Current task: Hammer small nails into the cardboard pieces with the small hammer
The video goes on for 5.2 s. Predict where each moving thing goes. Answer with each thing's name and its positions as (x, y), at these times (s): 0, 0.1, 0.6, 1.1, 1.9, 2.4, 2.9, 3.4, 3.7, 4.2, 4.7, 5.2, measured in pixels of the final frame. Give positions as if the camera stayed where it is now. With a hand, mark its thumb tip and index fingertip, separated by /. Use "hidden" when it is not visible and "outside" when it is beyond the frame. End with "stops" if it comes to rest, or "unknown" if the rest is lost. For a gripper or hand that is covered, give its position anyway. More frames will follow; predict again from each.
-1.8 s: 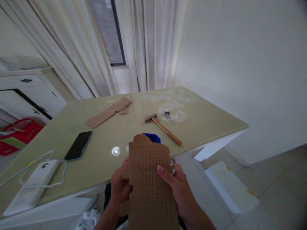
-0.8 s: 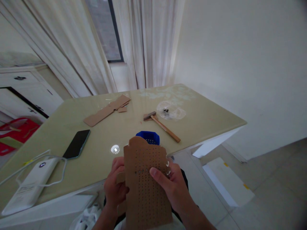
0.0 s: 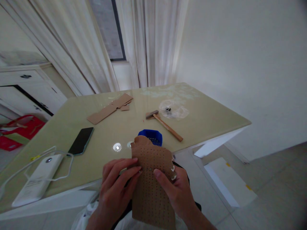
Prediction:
perforated cardboard sheet: (153, 181) (153, 180) (154, 179) (138, 192) (155, 160) (150, 171) (147, 183) (146, 184) (144, 185) (144, 181) (141, 183) (139, 186)
small nail: (141, 169) (141, 168) (112, 128) (108, 136) (107, 138) stops
small nail: hidden hidden hidden hidden hidden hidden (142, 170) (139, 171) (138, 172) (137, 173) (105, 132) (103, 137)
left hand: (135, 167)/(140, 167) (134, 170)/(140, 170) (110, 131)/(110, 132) (109, 135)/(108, 137) (109, 136)/(109, 138) (119, 140)/(119, 138) (134, 169)/(137, 169) (135, 170)/(140, 167) (134, 170)/(140, 169) (131, 173)/(137, 170) (105, 136)/(104, 135) (104, 136)/(104, 137)
right hand: (155, 171)/(151, 175) (155, 170)/(152, 176) (159, 169)/(156, 176) (143, 180)/(140, 178) (158, 147)/(155, 147) (154, 156)/(151, 155) (149, 167)/(147, 163) (149, 167)/(147, 164) (147, 168)/(145, 165) (145, 169)/(144, 170) (143, 171)/(144, 177) (140, 173)/(142, 177)

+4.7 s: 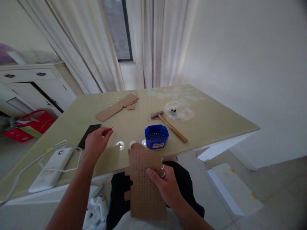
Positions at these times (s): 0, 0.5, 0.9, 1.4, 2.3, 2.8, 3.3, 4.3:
perforated cardboard sheet: (146, 181) (144, 184) (147, 181) (149, 183) (149, 182) (153, 174) (153, 168) (149, 176)
small nail: hidden hidden hidden hidden (148, 169) (154, 163) (135, 147) (116, 131)
left hand: (112, 133)/(111, 133) (110, 134)/(109, 135) (112, 135)/(111, 136) (139, 171)/(144, 169) (138, 166)/(142, 165) (150, 165)/(154, 166) (161, 221)/(171, 217) (115, 133)/(116, 131)
right hand: (148, 169)/(148, 175) (145, 171)/(146, 175) (150, 167)/(147, 167) (153, 168)/(152, 163) (153, 167)/(152, 163) (156, 162)/(154, 163) (157, 164)/(159, 175) (157, 165)/(154, 169)

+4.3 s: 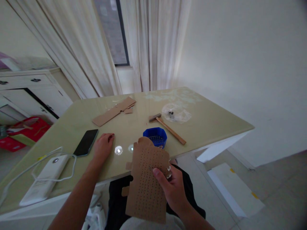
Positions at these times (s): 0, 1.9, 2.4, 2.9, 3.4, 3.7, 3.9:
perforated cardboard sheet: (148, 180) (135, 120) (134, 119) (140, 121) (140, 123) stops
right hand: (155, 168)/(153, 172) (135, 112)/(135, 115) (135, 113)/(135, 116) (136, 110)/(139, 113) (136, 114)/(143, 116) (137, 116)/(145, 118) (137, 116)/(144, 118)

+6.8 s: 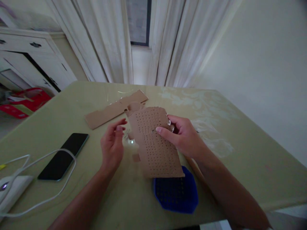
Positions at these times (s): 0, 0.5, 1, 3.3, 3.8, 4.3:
perforated cardboard sheet: (154, 141) (145, 152) (145, 151) (137, 165) (135, 165) (144, 150)
small nail: (153, 130) (145, 141) (141, 142) hidden hidden hidden
left hand: (124, 129)/(128, 124) (141, 140)/(142, 139) (137, 141)/(138, 143) unknown
right hand: (154, 130)/(157, 131) (147, 140)/(158, 147) (147, 140)/(159, 147) (148, 148)/(146, 146) (147, 148)/(146, 147) (150, 140)/(152, 141)

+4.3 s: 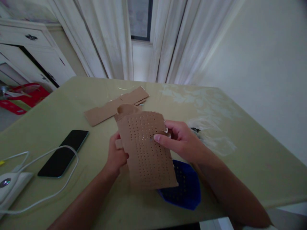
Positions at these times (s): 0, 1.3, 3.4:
perforated cardboard sheet: (146, 148) (154, 137) (145, 148)
right hand: (153, 138)/(155, 140) (159, 126)/(163, 132) (152, 137)/(158, 143)

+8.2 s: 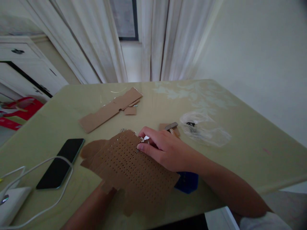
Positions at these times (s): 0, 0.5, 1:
perforated cardboard sheet: (131, 169) (132, 165) (141, 154)
right hand: (137, 146)/(139, 143) (138, 144)/(140, 143) (145, 134)/(146, 131)

